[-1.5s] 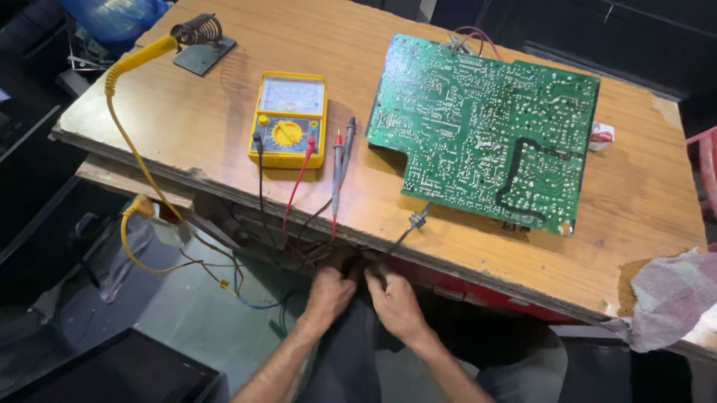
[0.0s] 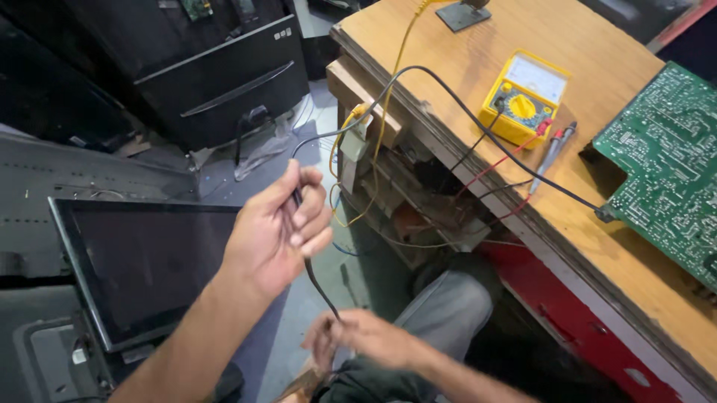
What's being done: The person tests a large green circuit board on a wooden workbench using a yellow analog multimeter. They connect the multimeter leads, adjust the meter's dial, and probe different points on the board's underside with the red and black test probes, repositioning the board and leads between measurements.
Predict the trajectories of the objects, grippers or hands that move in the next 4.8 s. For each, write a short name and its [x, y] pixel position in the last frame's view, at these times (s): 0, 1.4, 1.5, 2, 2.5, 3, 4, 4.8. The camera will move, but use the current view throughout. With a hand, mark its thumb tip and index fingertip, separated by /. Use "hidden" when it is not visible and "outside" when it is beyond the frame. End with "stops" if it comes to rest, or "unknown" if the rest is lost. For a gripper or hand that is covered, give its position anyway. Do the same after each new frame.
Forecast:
black power cord with plug: [300, 213] [312, 313] [321, 313] [318, 289] [316, 252] [296, 231] [352, 248] [410, 274]
left hand: [284, 170]/[311, 185] [143, 200]/[156, 195] [197, 228]/[210, 224] [364, 207]/[367, 218] [352, 160]/[355, 167] [345, 156]/[344, 154] [345, 150]/[347, 163] [336, 145]/[340, 157]
right hand: [333, 326]/[305, 348] [358, 345]/[348, 348] [377, 342]/[365, 335] [337, 276]/[344, 273] [341, 240]/[339, 232] [363, 192]/[362, 183] [362, 188]/[361, 172] [383, 207]/[381, 199]

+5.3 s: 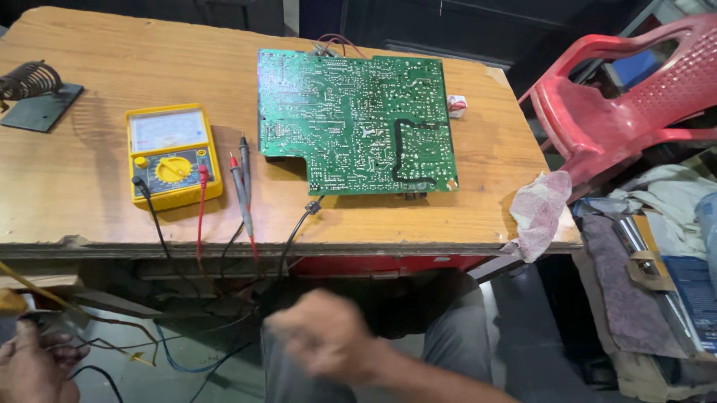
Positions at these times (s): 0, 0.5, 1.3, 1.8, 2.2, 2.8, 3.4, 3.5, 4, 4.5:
black power cord with plug: [218, 364] [247, 333] stops
left hand: [11, 308]/[44, 315] [116, 328]/[69, 323] [327, 206]/[310, 181] [319, 199]/[308, 178] [320, 200]/[306, 179] [314, 199]/[305, 180] [314, 204]/[303, 182] [314, 204]/[303, 182] [317, 204]/[306, 184] [172, 215]/[157, 197]
right hand: [292, 339]/[279, 324] [450, 204]/[468, 179] [445, 195]/[456, 170] [443, 192]/[455, 169] [443, 192]/[454, 172] [444, 191]/[452, 176] [442, 195]/[454, 174] [442, 194]/[453, 173] [449, 197]/[456, 176] [352, 211]/[341, 191]

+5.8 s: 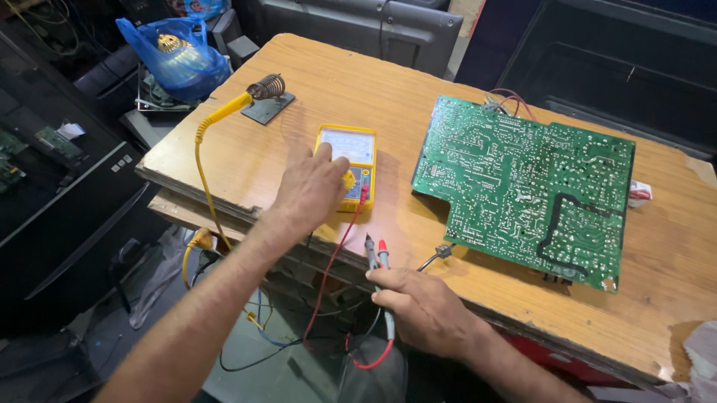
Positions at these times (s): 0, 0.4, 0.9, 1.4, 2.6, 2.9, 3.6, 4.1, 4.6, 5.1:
red-tipped test probe: [387, 285] [399, 287] [421, 289] [424, 283] [543, 294] [541, 292] outside [679, 288] [684, 288] [681, 304]
black-tipped test probe: [375, 272] [383, 276] [392, 266] [396, 265] [507, 259] [510, 255] [518, 262] [552, 264] [564, 258] [561, 266]
yellow multimeter dial: [342, 180] [343, 183] [345, 182] [346, 181] [362, 183] stops
left hand: [340, 182]/[339, 173] [338, 173]/[352, 162] [361, 181]/[332, 181] [354, 183]/[338, 183] [434, 240]/[429, 212] [503, 247]/[518, 221] [552, 251]/[560, 227] [578, 261]/[581, 234] [588, 255]/[593, 231] [586, 259]/[600, 241]
right hand: [388, 307]/[379, 294] [392, 313]/[394, 294] [413, 298]/[410, 285] [413, 291]/[412, 281] [524, 295]/[531, 288] [518, 298]/[529, 286] outside [691, 314]/[669, 300] [685, 304]/[674, 289] [677, 302]/[677, 295]

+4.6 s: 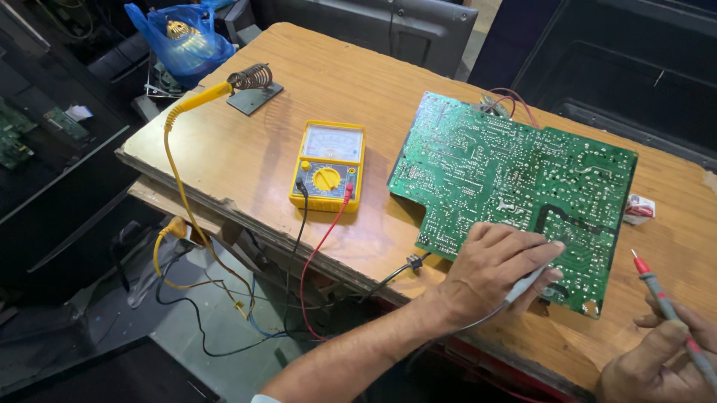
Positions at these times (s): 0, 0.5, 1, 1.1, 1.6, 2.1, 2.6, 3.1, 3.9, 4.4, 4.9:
red-tipped test probe: [673, 319] [662, 337] [666, 340] [665, 340] [667, 339] [653, 329] [648, 324] [642, 320] [640, 313] [640, 316] [648, 318]
black-tipped test probe: [531, 275] [531, 284] [539, 290] [540, 289] [541, 288] [546, 287] [547, 287] [548, 286] [551, 280] stops
left hand: [554, 275]/[560, 248] [553, 279]/[566, 261] [560, 287]/[574, 271] [561, 286]/[576, 270] [564, 286]/[579, 270] [565, 286]/[579, 267] [566, 286]/[582, 266] [562, 286]/[571, 269] [563, 284]/[570, 267] [566, 284]/[575, 268] [572, 282]/[582, 268]
right hand: [671, 338]/[663, 319] [657, 335]/[659, 327] [664, 329]/[665, 325] [663, 330]/[664, 325] [666, 326]/[667, 323] [654, 321]/[654, 317] [647, 314]/[648, 310] [641, 315]/[638, 315] [635, 312]/[631, 311] [641, 312]/[641, 311] [651, 310]/[648, 306]

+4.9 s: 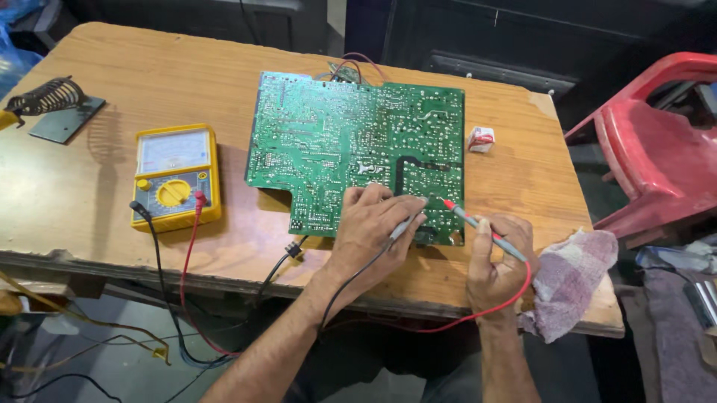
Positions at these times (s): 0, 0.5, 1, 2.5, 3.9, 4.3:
red-tipped test probe: [485, 229] [489, 227] [531, 240] [528, 248] [530, 234] [526, 233]
black-tipped test probe: [407, 222] [409, 218] [409, 218] [408, 218] [131, 190] [133, 195]
left hand: [421, 219]/[424, 204] [422, 218]/[426, 204] [425, 217]/[429, 204] [426, 215]/[430, 201] [189, 193]/[149, 185] [189, 195]/[164, 188]
right hand: [485, 222]/[483, 219] [490, 222]/[486, 221] [542, 238]/[531, 226] [535, 238]/[523, 238] [528, 232]/[527, 219] [526, 237]/[519, 225]

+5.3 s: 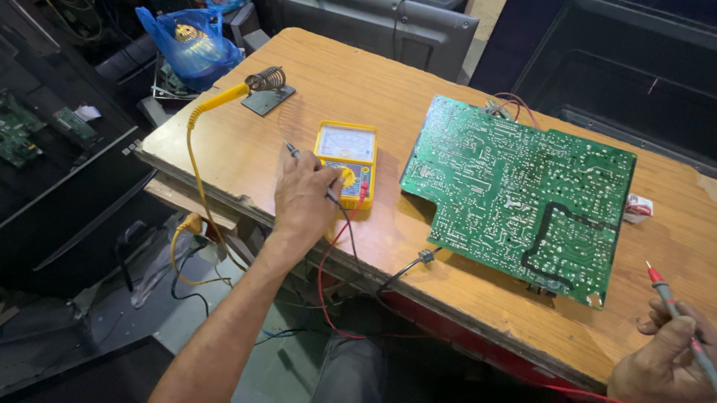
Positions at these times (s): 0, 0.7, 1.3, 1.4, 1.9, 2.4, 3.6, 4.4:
red-tipped test probe: [682, 328] [690, 354] [678, 347] [676, 345] [666, 338] [664, 337] [678, 337] [675, 340]
black-tipped test probe: [313, 174] [528, 336] [574, 345] stops
left hand: [341, 181]/[338, 173] [542, 330]/[572, 308] [600, 343]/[611, 317] [598, 343]/[609, 317] [599, 340]/[610, 313] [596, 341]/[607, 315] [591, 338]/[601, 318] [598, 339]/[610, 316]
right hand: [683, 330]/[670, 313] [687, 340]/[681, 334] [673, 333]/[666, 328] [671, 332]/[663, 326] [663, 325]/[658, 321] [658, 325]/[654, 325] [675, 326]/[663, 328] [670, 325]/[660, 322]

